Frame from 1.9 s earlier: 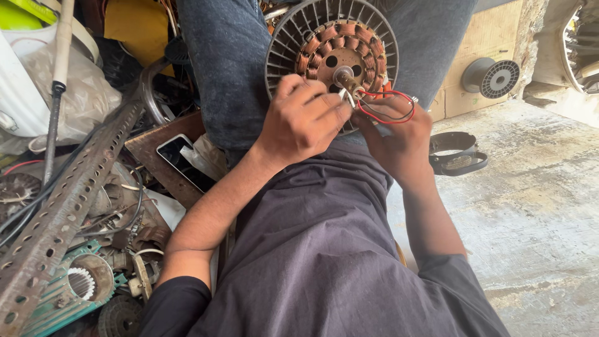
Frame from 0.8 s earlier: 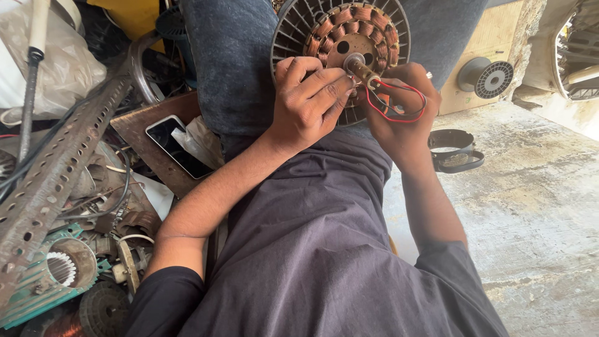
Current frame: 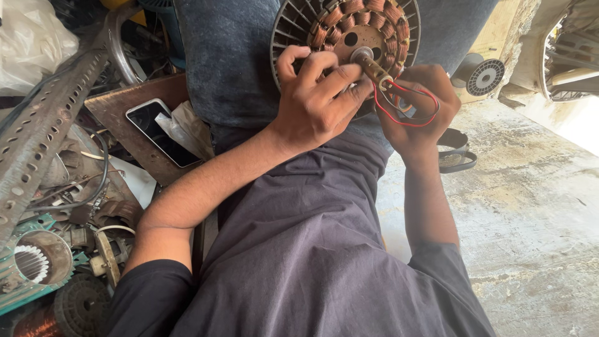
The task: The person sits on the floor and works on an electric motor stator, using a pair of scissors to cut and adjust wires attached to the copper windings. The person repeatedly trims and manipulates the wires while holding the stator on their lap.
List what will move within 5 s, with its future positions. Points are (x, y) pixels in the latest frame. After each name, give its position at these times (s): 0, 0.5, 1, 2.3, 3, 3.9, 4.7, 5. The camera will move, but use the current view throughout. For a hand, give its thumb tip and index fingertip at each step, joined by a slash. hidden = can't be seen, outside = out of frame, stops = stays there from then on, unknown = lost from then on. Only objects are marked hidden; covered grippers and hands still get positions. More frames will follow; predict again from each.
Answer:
copper-wound motor stator with shaft and wires: (360, 41) (355, 41) (351, 36) (339, 42) stops
gray ribbed plastic spool: (345, 43) (337, 44) (333, 40) (326, 31) (328, 33) stops
left hand: (363, 90)/(369, 82) (368, 85)/(351, 92) (363, 83)/(355, 81) (354, 80)/(344, 86) (355, 82)/(340, 90) (354, 82)/(348, 85) stops
right hand: (375, 92)/(390, 81) (373, 91)/(380, 85) (364, 85)/(380, 76) (376, 71)/(378, 70) (368, 71)/(362, 64) (371, 83)/(375, 71) (372, 95)/(377, 88) (364, 81)/(367, 73)

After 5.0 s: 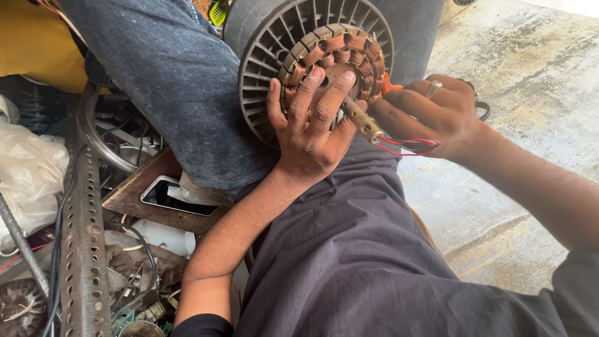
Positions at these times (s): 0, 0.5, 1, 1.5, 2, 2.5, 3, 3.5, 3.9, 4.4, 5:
copper-wound motor stator with shaft and wires: (333, 75) (335, 75) (336, 74) (334, 76) (335, 75) (337, 74) (335, 71) (333, 71) (334, 68) (353, 80) (364, 80)
gray ribbed plastic spool: (315, 68) (317, 68) (319, 68) (317, 70) (319, 69) (320, 69) (318, 67) (317, 67) (320, 67) (345, 79) (360, 88)
left hand: (360, 109)/(352, 113) (360, 109)/(353, 112) (361, 109)/(353, 113) (358, 109)/(351, 113) (360, 107)/(353, 111) (360, 106)/(352, 109) (359, 106)/(351, 109) (358, 106)/(351, 108) (360, 105)/(354, 105) (373, 110)/(369, 103) (372, 120)/(364, 113)
right hand: (371, 110)/(373, 105) (387, 114)/(377, 99) (383, 107)/(381, 111) (382, 114)/(375, 108) (384, 109)/(386, 115) (382, 110)/(375, 109) (383, 111)/(376, 103) (378, 118)/(381, 106) (384, 106)/(376, 107) (386, 119)/(388, 97) (385, 109)/(390, 88)

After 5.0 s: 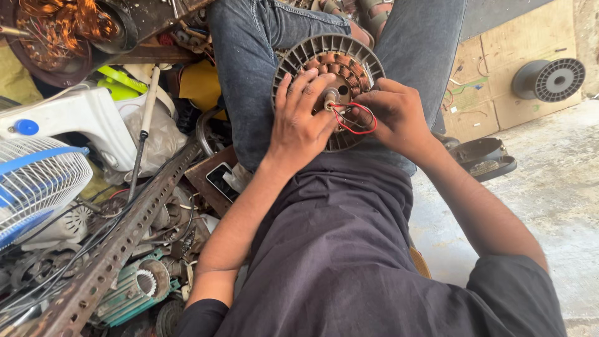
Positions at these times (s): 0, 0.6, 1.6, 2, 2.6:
left hand: (340, 120)/(333, 113) (336, 117)/(335, 108) (324, 130)/(328, 122) (331, 126)/(336, 116) (333, 124)/(335, 114)
right hand: (352, 114)/(357, 98) (360, 119)/(357, 100) (338, 132)/(338, 118) (346, 129)/(345, 112) (349, 120)/(345, 107)

